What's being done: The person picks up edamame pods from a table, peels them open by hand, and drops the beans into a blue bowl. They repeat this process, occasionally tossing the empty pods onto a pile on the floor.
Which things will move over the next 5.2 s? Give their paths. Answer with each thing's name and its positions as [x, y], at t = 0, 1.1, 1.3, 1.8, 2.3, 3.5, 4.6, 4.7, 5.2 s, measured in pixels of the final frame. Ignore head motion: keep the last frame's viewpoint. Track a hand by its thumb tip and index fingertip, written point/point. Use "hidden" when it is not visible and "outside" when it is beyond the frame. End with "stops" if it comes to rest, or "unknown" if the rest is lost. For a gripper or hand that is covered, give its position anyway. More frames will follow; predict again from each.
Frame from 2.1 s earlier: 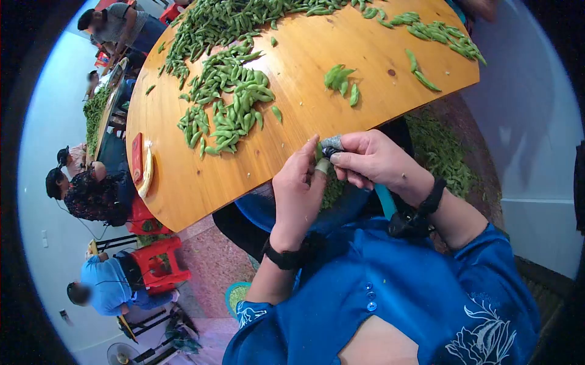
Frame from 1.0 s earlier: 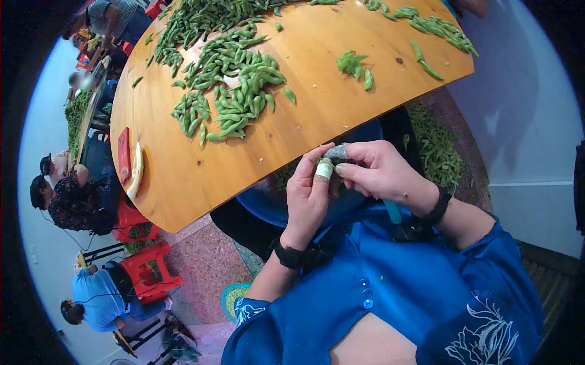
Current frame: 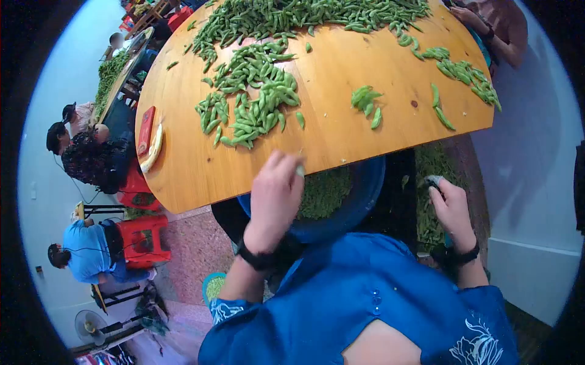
small knife with teal handle: [436, 189] [360, 178] [379, 230] [376, 229] [377, 230] [377, 235] [365, 174] [373, 170] [451, 212]
green edamame pod: [301, 120] [316, 163] [321, 172] [323, 173] [324, 174] [326, 183] [339, 171] [349, 172] hidden
left hand: [296, 173]/[301, 160] [325, 171]/[326, 156] [321, 185]/[320, 159] [322, 182]/[324, 157] [324, 186]/[329, 162] [315, 192]/[319, 185] [339, 175]/[337, 154] [346, 183]/[346, 161] [290, 102]/[300, 88]
right hand: [431, 189]/[428, 177] [355, 180]/[348, 179] [337, 186]/[336, 193] [335, 186]/[329, 188] [335, 185]/[325, 186] [339, 191]/[330, 187] [351, 180]/[347, 167] [361, 177]/[357, 166] [444, 159]/[442, 144]

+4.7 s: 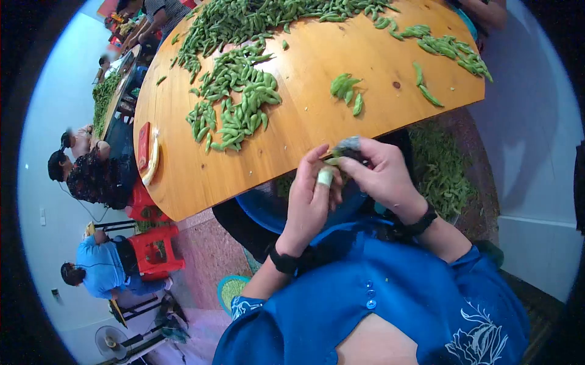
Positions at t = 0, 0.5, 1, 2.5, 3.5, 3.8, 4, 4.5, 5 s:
small knife with teal handle: [355, 157] [447, 192] [384, 187] [372, 213] [360, 221] [361, 224] [361, 226] [379, 214] [359, 166]
green edamame pod: hidden hidden [310, 124] [316, 169] [306, 178] [304, 183] [303, 183] [331, 170] [339, 178]
left hand: [329, 173]/[328, 151] [266, 101]/[274, 86] [306, 141]/[311, 123] [308, 172]/[317, 156] [301, 179]/[314, 169] [306, 186]/[316, 176] [309, 189]/[317, 177] [310, 199]/[318, 184] [332, 199]/[341, 186]
right hand: [342, 165]/[338, 155] [433, 138]/[429, 122] [351, 140]/[337, 127] [333, 173]/[328, 177] [322, 183]/[311, 181] [322, 188]/[311, 184] [322, 191]/[309, 184] [344, 175]/[333, 166] [346, 171]/[346, 165]

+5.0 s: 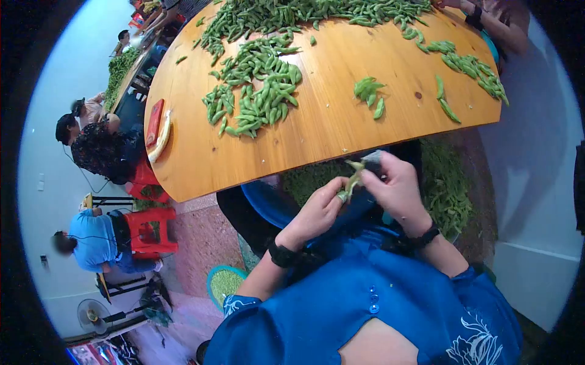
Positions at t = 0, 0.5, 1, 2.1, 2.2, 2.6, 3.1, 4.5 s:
small knife with teal handle: [375, 169] [453, 167] [408, 211] [380, 221] [380, 222] [381, 223] [426, 223] [391, 222]
green edamame pod: hidden hidden [288, 118] [334, 171] [333, 172] [329, 170] [401, 160] hidden
left hand: [343, 198]/[353, 187] [296, 135]/[294, 127] [299, 120]/[295, 114] [332, 180]/[336, 163] [329, 178]/[335, 163] [326, 176]/[336, 160] [321, 193]/[331, 185] [335, 176]/[343, 148]
right hand: [362, 172]/[362, 166] [448, 170]/[449, 156] [382, 164]/[372, 152] [346, 179]/[334, 172] [345, 179]/[332, 174] [341, 179]/[332, 175] [412, 171]/[407, 156] [355, 176]/[352, 186]

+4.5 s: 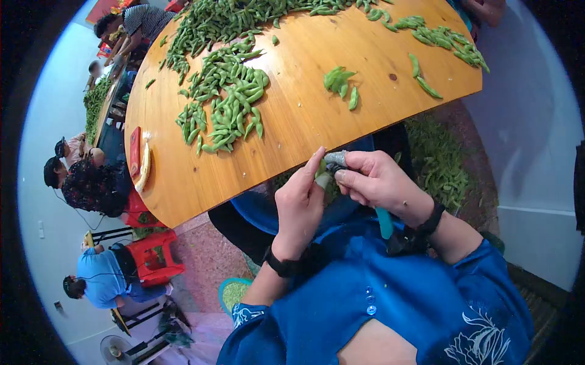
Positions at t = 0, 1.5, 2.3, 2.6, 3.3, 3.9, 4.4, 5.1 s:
small knife with teal handle: [383, 217] [321, 184] [365, 222] [325, 190] [446, 209] [377, 208] [369, 221] [338, 180]
green edamame pod: [322, 168] [303, 183] [307, 182] [298, 184] hidden hidden hidden hidden
green edamame pod: hidden hidden hidden hidden hidden [305, 159] [312, 172] [318, 178]
left hand: [318, 178]/[320, 148] [290, 181]/[300, 170] [299, 184]/[310, 170] [295, 190]/[307, 171] [259, 159]/[255, 151] [301, 164]/[305, 153] [306, 178]/[312, 163] [308, 191]/[313, 164]
right hand: [337, 175]/[336, 186] [323, 192]/[325, 190] [323, 188]/[312, 180] [317, 195]/[307, 189] [428, 157]/[425, 145] [334, 165]/[326, 170] [328, 180]/[322, 187] [333, 185]/[329, 181]

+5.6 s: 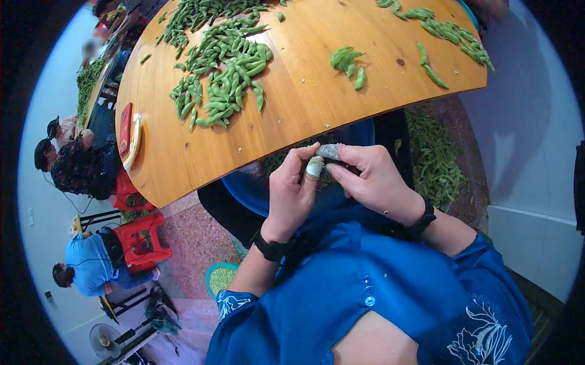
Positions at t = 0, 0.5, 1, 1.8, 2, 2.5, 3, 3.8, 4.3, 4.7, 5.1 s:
small knife with teal handle: [338, 164] [330, 171] [339, 159] [399, 186] [383, 183] [380, 197] [374, 200] [359, 196] [340, 154] [383, 152] [414, 152]
green edamame pod: [322, 167] [308, 166] [318, 159] hidden hidden hidden hidden hidden hidden hidden hidden
green edamame pod: hidden hidden hidden [291, 109] [312, 127] [319, 145] [314, 151] [315, 140] [319, 151] [368, 151] [401, 139]
left hand: [319, 161]/[316, 145] [304, 168]/[305, 161] [297, 170]/[304, 159] [282, 119]/[279, 111] [310, 143]/[309, 118] [315, 158]/[317, 130] [314, 154]/[317, 136] [296, 136]/[308, 129] [313, 156]/[315, 146] [315, 172]/[318, 160] [241, 100]/[231, 98]
right hand: [332, 171]/[324, 162] [324, 175]/[313, 166] [335, 168]/[325, 158] [362, 136]/[352, 127] [336, 132]/[325, 137] [333, 153]/[330, 164] [328, 155]/[321, 161] [316, 150]/[316, 153] [325, 157]/[338, 154] [372, 157]/[376, 154] [413, 154]/[409, 142]

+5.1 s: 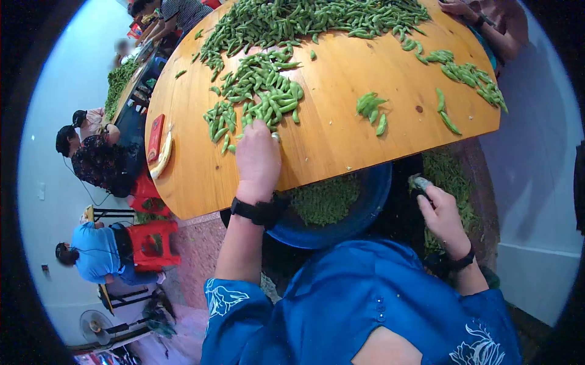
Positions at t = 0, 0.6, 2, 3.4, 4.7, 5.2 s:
small knife with teal handle: [424, 195] [386, 226] [374, 231] [385, 205] [376, 227] [371, 238]
green edamame pod: hidden [335, 170] [329, 171] [353, 158] [368, 109] [368, 109]
left hand: [273, 135]/[264, 131] [332, 182]/[334, 157] [310, 176]/[319, 168] [323, 211]/[330, 204] [319, 188]/[319, 168] [319, 197]/[319, 181]
right hand: [423, 197]/[421, 186] [346, 181]/[342, 189] [345, 186]/[335, 172] [358, 159]/[357, 163] [332, 189]/[332, 198] [332, 196]/[320, 192]

